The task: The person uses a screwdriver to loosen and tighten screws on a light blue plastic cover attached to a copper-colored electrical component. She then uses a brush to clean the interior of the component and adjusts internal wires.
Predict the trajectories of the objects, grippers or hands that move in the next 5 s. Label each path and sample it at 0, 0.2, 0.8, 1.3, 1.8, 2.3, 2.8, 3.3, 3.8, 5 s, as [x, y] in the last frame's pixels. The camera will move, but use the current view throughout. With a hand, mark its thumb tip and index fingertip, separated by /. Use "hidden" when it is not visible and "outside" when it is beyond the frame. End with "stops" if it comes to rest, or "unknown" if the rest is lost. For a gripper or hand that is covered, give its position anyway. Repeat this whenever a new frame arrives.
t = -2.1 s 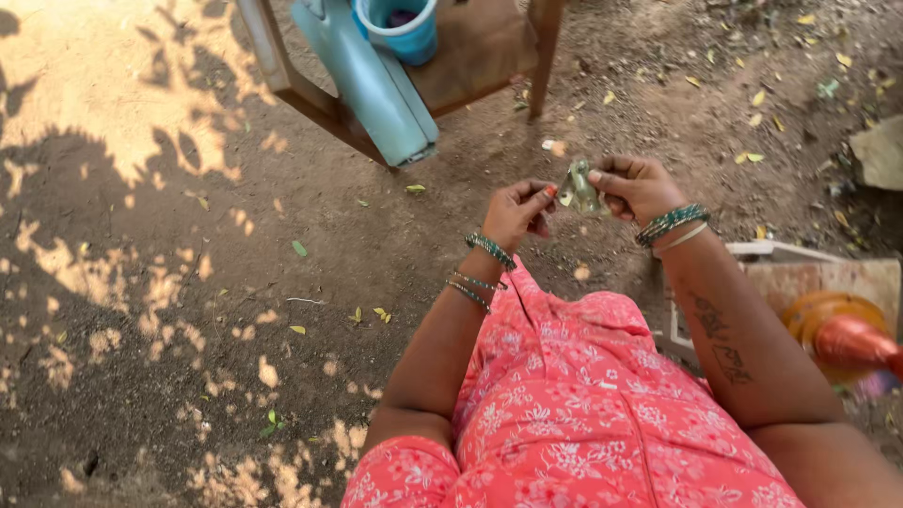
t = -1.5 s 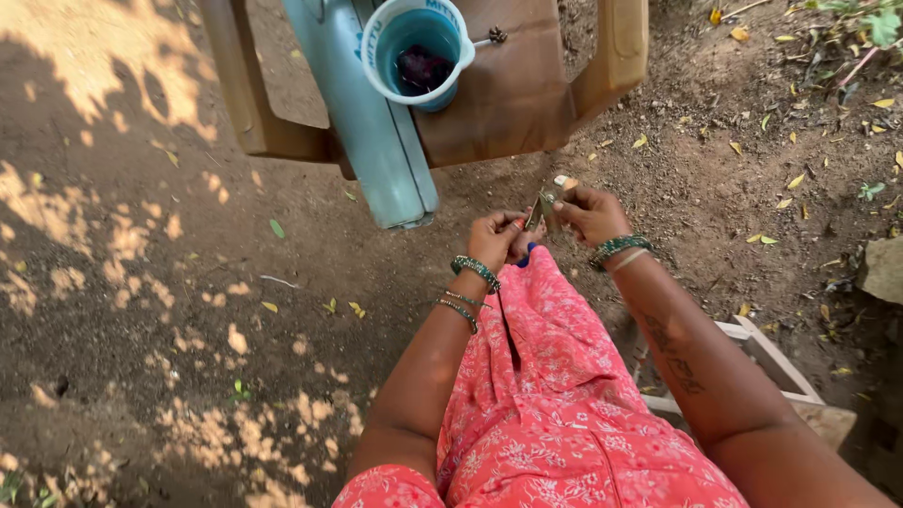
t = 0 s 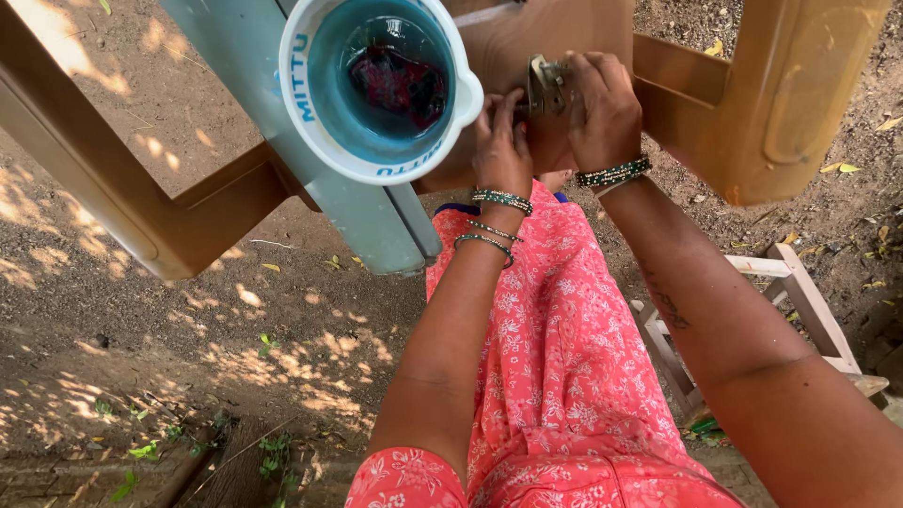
small metal bracket: [545, 85] outside stops
round amber fan motor housing: outside outside outside outside outside outside [868, 504] outside outside outside
left hand: [521, 126]/[518, 89] [519, 131]/[516, 90] [572, 280]/[581, 269] [615, 375]/[617, 353] [826, 504]/[811, 466] outside outside outside outside [832, 489]/outside
right hand: [584, 94]/[572, 52] [590, 117]/[587, 67] outside outside outside outside/[771, 490] [793, 445]/[872, 476] outside outside outside

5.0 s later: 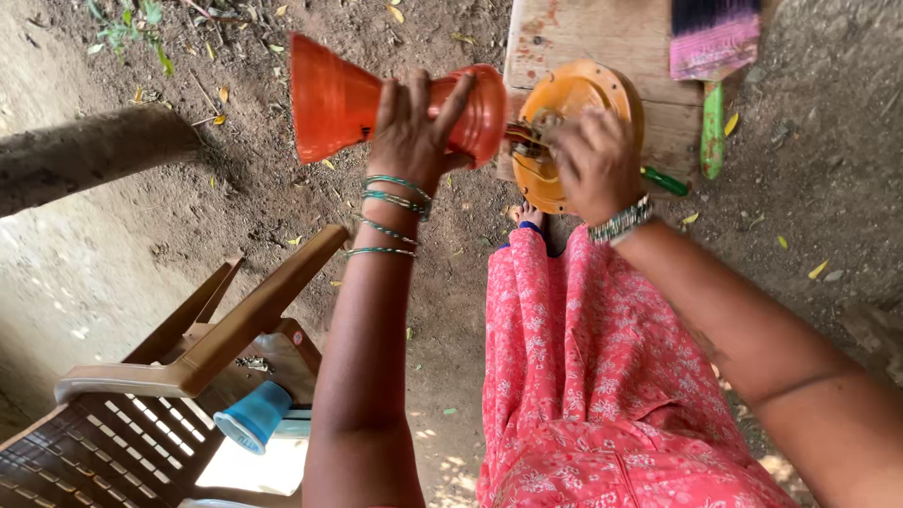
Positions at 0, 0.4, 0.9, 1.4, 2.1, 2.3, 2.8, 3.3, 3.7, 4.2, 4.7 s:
red-orange fan downrod with canopy cups: [395, 107] [418, 131] [409, 147] [414, 152] [417, 142] [412, 132] [408, 146] [424, 155] stops
round amber fan motor housing: [576, 135] [564, 161] [544, 153] [540, 139] [526, 79] [525, 49] [522, 75] [537, 139] [527, 153] [525, 156] [507, 162]
left hand: [472, 173]/[465, 73] [501, 160]/[460, 86] [503, 145]/[449, 126] [503, 139]/[449, 128] [506, 139]/[453, 110] [500, 138]/[452, 95] [497, 150]/[447, 106] [521, 146]/[466, 133] stops
right hand: [559, 153]/[552, 136] [512, 168]/[524, 144] [520, 163]/[522, 150] [535, 154]/[532, 146] outside [611, 2]/[614, 2] outside [544, 174]/[555, 151] [546, 174]/[551, 153] [542, 177]/[554, 156] [540, 177]/[542, 155]

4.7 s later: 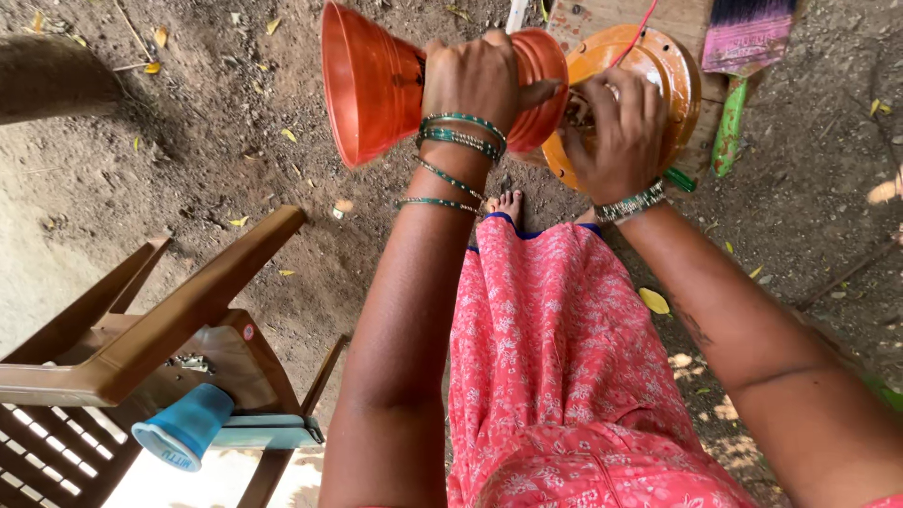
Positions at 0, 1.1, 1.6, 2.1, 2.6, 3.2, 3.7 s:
red-orange fan downrod with canopy cups: [443, 87] [434, 108] [425, 133] [432, 137] stops
round amber fan motor housing: [622, 104] [636, 97] [641, 83] [645, 75] [639, 84] [643, 96] [641, 95]
left hand: [559, 88]/[490, 63] [538, 88]/[467, 77] [518, 97]/[456, 102] [520, 91]/[463, 103] [521, 95]/[462, 108] stops

